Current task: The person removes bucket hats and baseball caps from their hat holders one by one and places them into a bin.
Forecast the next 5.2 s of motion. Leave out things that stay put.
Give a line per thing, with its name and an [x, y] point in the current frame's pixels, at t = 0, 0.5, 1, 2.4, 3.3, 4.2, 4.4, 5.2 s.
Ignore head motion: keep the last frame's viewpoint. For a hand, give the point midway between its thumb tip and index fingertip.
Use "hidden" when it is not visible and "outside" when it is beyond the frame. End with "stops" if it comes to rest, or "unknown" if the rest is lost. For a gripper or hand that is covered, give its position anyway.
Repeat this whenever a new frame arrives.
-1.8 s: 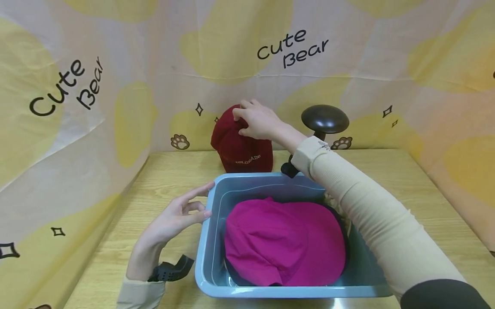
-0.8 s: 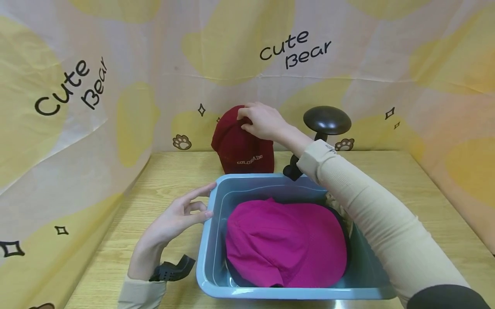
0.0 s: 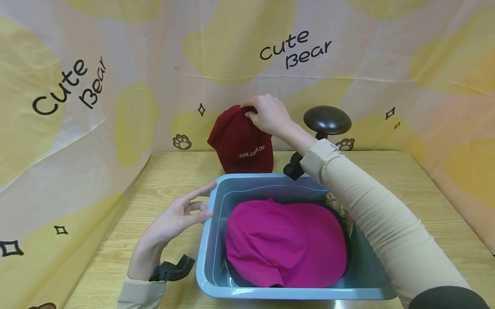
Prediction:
dark red baseball cap: [241, 142] [240, 137] [246, 138] [237, 126] [259, 123] [269, 128] [270, 128] [295, 135]
right hand: [241, 109] [242, 100] [248, 97] [245, 82] [266, 75] [288, 75] [293, 74] [326, 72]

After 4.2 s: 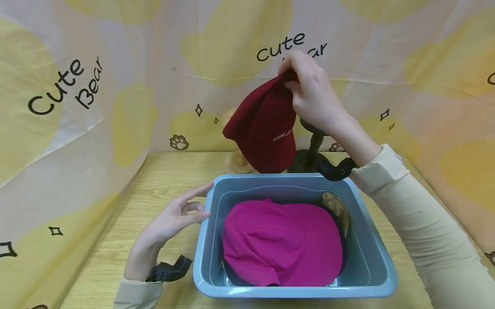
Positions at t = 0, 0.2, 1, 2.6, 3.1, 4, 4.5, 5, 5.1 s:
dark red baseball cap: [264, 124] [264, 125] [288, 130] [328, 184] [340, 202] [318, 236] [305, 241] [288, 238] [287, 237]
right hand: [281, 74] [286, 73] [316, 71] [365, 142] [377, 161] [316, 188] [270, 195] [260, 210] [264, 218]

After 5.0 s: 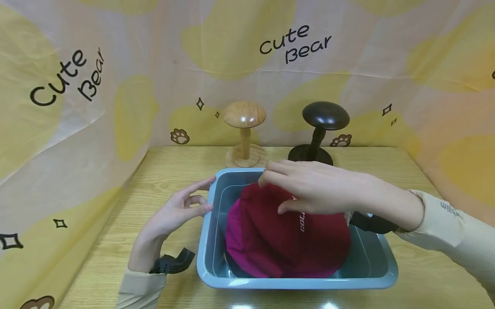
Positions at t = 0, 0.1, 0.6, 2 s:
right hand: [266, 203] [270, 211] [265, 223] unknown

